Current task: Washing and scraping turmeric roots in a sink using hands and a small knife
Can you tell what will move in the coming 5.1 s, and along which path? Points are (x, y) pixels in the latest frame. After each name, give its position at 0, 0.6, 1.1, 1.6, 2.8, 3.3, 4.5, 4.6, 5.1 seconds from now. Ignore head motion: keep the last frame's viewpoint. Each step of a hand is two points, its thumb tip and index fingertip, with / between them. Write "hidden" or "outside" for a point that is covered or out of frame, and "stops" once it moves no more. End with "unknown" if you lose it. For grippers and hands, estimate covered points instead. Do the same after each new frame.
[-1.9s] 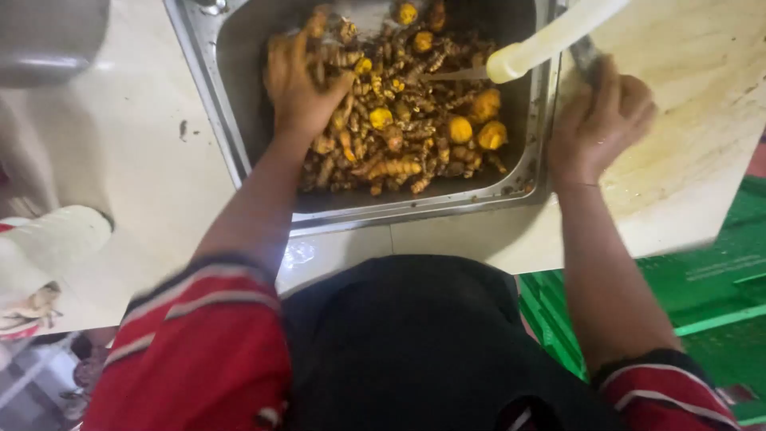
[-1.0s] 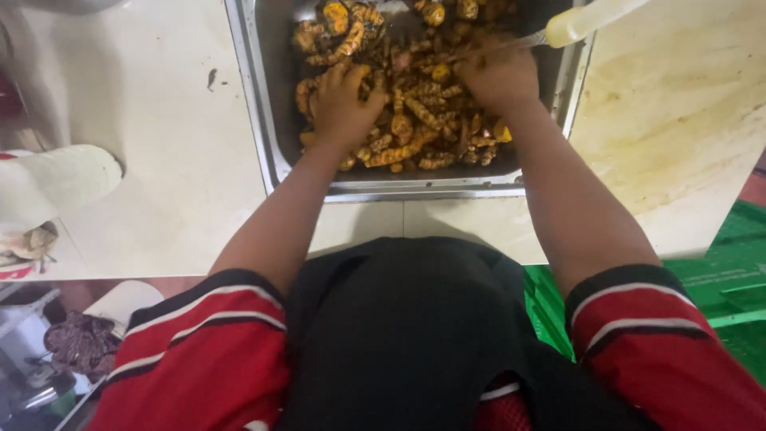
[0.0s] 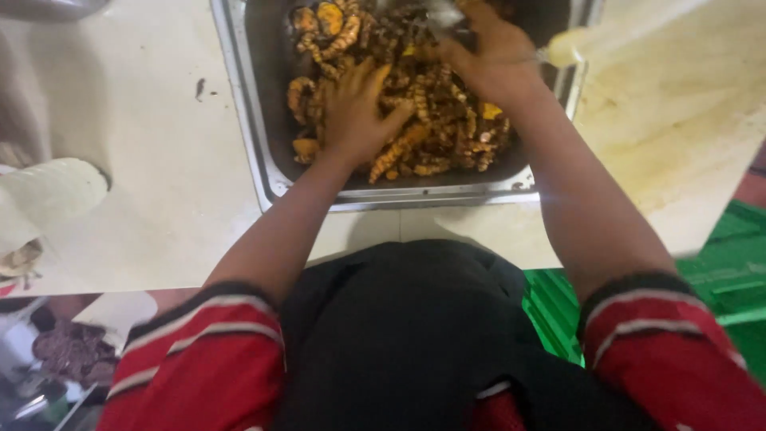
small knife: (448, 17) (599, 122) (603, 122) (511, 147) (467, 215) (546, 139) (459, 182) (519, 146) (518, 155)
pile of turmeric roots: (397, 96) (408, 107) stops
knobby turmeric root: hidden hidden hidden (454, 174) (448, 208) (453, 209) (444, 195) (440, 205) (428, 175)
left hand: (410, 104)/(388, 65) (476, 112)/(460, 104) (509, 32)/(482, 65) (467, 142)/(462, 164) (465, 173)/(458, 195) (458, 180)/(464, 203) (440, 185)/(454, 187) (433, 186)/(457, 200) (426, 155)/(444, 134)
right hand: (434, 41)/(456, 5) (592, 130)/(596, 135) (597, 131)/(631, 107) (516, 190)/(516, 143) (476, 235)/(482, 188) (541, 155)/(548, 124) (473, 209)/(469, 171) (513, 185)/(512, 135) (513, 184)/(527, 131)

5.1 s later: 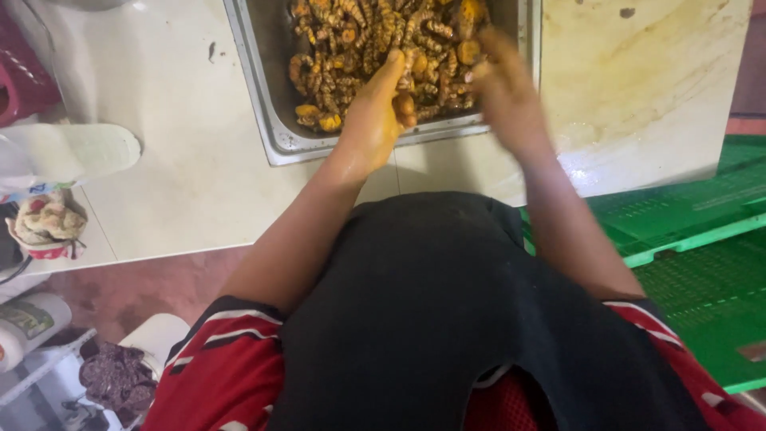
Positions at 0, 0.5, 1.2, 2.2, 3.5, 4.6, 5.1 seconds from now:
small knife: (481, 50) (429, 82) (544, 26) (413, 94) (429, 98) (582, 17) (450, 87)
knobby turmeric root: (406, 89) (411, 86) (409, 86) (411, 92) (425, 87) (414, 85) (425, 72)
left hand: (395, 55)/(417, 55) (413, 69)/(419, 97) (402, 60)/(422, 67) (407, 53)/(418, 71) (421, 62)/(425, 58) (406, 63)/(415, 46) (421, 83)/(423, 55)
right hand: (481, 77)/(485, 28) (439, 100)/(433, 57) (544, 39)/(571, 4) (423, 111)/(424, 62) (438, 115)/(444, 59) (580, 42)/outside (466, 106)/(457, 70)

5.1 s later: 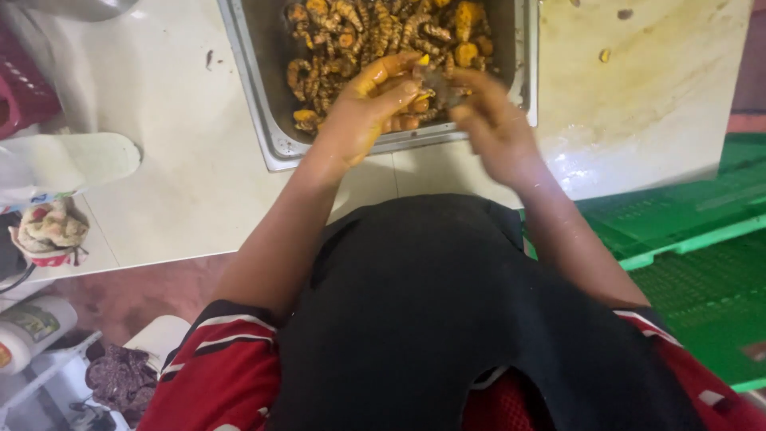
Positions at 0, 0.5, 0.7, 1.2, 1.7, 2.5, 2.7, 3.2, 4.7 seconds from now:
small knife: (444, 91) (427, 109) (429, 110) (535, 47) (440, 93) (443, 106) (443, 106) (441, 105) (426, 101)
knobby turmeric root: (419, 77) (422, 82) (424, 83) (419, 88) (431, 89) (425, 105) (424, 107) (422, 105) (414, 71)
left hand: (414, 88)/(417, 60) (407, 90)/(423, 67) (409, 94)/(424, 69) (408, 93)/(423, 66) (422, 102)/(430, 80) (418, 110)/(427, 100) (418, 111)/(426, 106) (426, 114)/(428, 102) (409, 71)/(428, 51)
right hand: (460, 110)/(451, 74) (442, 128)/(428, 87) (442, 127)/(429, 90) (547, 52)/outside (451, 111)/(446, 61) (453, 121)/(442, 84) (457, 122)/(442, 86) (455, 122)/(441, 87) (442, 124)/(431, 72)

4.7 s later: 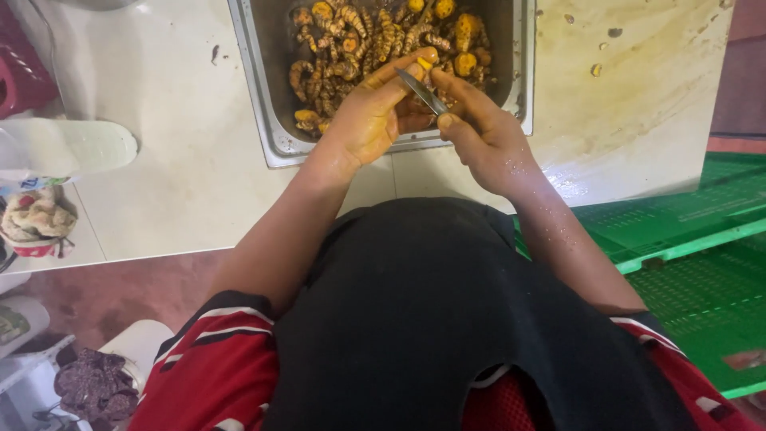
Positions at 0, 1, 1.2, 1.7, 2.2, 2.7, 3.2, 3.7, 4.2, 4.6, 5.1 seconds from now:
small knife: (432, 101) (426, 88) (424, 87) (560, 61) (478, 89) (587, 62) (610, 50) (524, 27) (452, 60) (465, 68) (564, 38)
knobby turmeric root: (420, 72) (414, 83) (411, 85) (388, 86) (450, 99) hidden hidden hidden hidden hidden hidden
branched turmeric root: hidden hidden hidden hidden hidden hidden hidden (430, 21) (432, 46) (447, 63) (430, 75)
left hand: (416, 71)/(434, 54) (408, 76)/(420, 58) (408, 76)/(422, 58) (384, 88)/(385, 68) (460, 112)/(455, 82) outside (419, 37)/(439, 1) outside/(448, 5) (429, 49)/(439, 40) (437, 60)/(441, 57) (428, 53)/(445, 54)
right hand: (447, 123)/(437, 73) (438, 105)/(428, 71) (441, 109)/(426, 73) (563, 79)/(578, 26) (459, 101)/(464, 99) (576, 60)/(570, 49) (588, 52)/(586, 41) (520, 37)/(531, 3) (459, 80)/(458, 27) (471, 87)/(457, 57) (561, 53)/(599, 16)

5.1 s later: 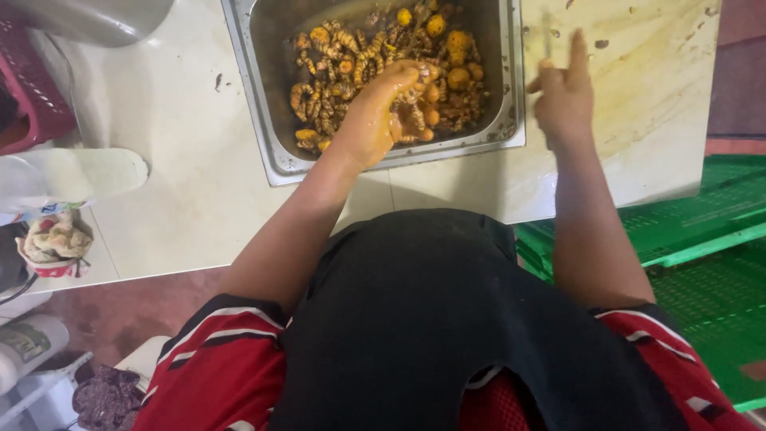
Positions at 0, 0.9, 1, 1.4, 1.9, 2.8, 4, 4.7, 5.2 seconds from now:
small knife: (548, 54) (445, 87) (480, 65) (480, 66) (429, 96) (460, 90) (458, 97) (496, 98) (456, 87)
branched turmeric root: (416, 96) (416, 106) (417, 100) (421, 87) (416, 96) (417, 89) (415, 116) hidden hidden
left hand: (414, 76)/(430, 76) (417, 71)/(431, 93) (413, 62)/(447, 76) (411, 55)/(438, 62) (412, 56)/(426, 87) (413, 44)/(421, 70) (403, 89)/(410, 106) (326, 74)/(309, 65) (376, 48)/(385, 35)
right hand: (546, 69)/(580, 32) (451, 107)/(444, 64) (484, 89)/(481, 37) (487, 89)/(496, 33) (437, 114)/(437, 66) (462, 102)/(462, 56) (434, 100)/(428, 106) (477, 97)/(483, 82) (443, 101)/(450, 72)

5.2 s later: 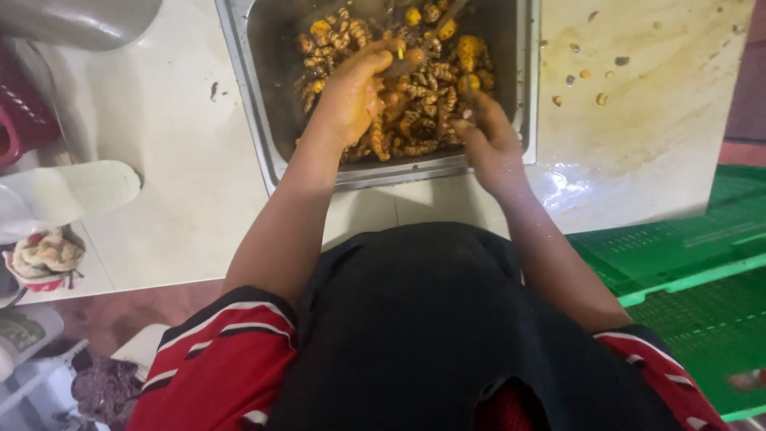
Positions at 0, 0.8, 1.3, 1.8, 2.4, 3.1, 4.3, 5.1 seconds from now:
small knife: (472, 105) (584, 93) (534, 114) (558, 113) (460, 94) (451, 127) (437, 141) (441, 142)
dark brown lump: (399, 65) (590, 80) (610, 59) stops
thick turmeric root: hidden hidden hidden hidden (429, 71) (444, 112) (433, 107) (430, 112)
left hand: (387, 60)/(398, 46) (368, 53)/(369, 55) (411, 102)/(407, 108) (439, 28)/(410, 6) (431, 30)/(427, 22) (437, 83)/(458, 109) (418, 76)/(439, 94) (416, 85)/(435, 99)
right hand: (458, 122)/(466, 88) (568, 90)/(580, 72) (524, 125)/(539, 99) (539, 120)/(541, 103) (472, 112)/(476, 65) (461, 147)/(458, 113) (448, 162)/(456, 108) (456, 165)/(451, 124)

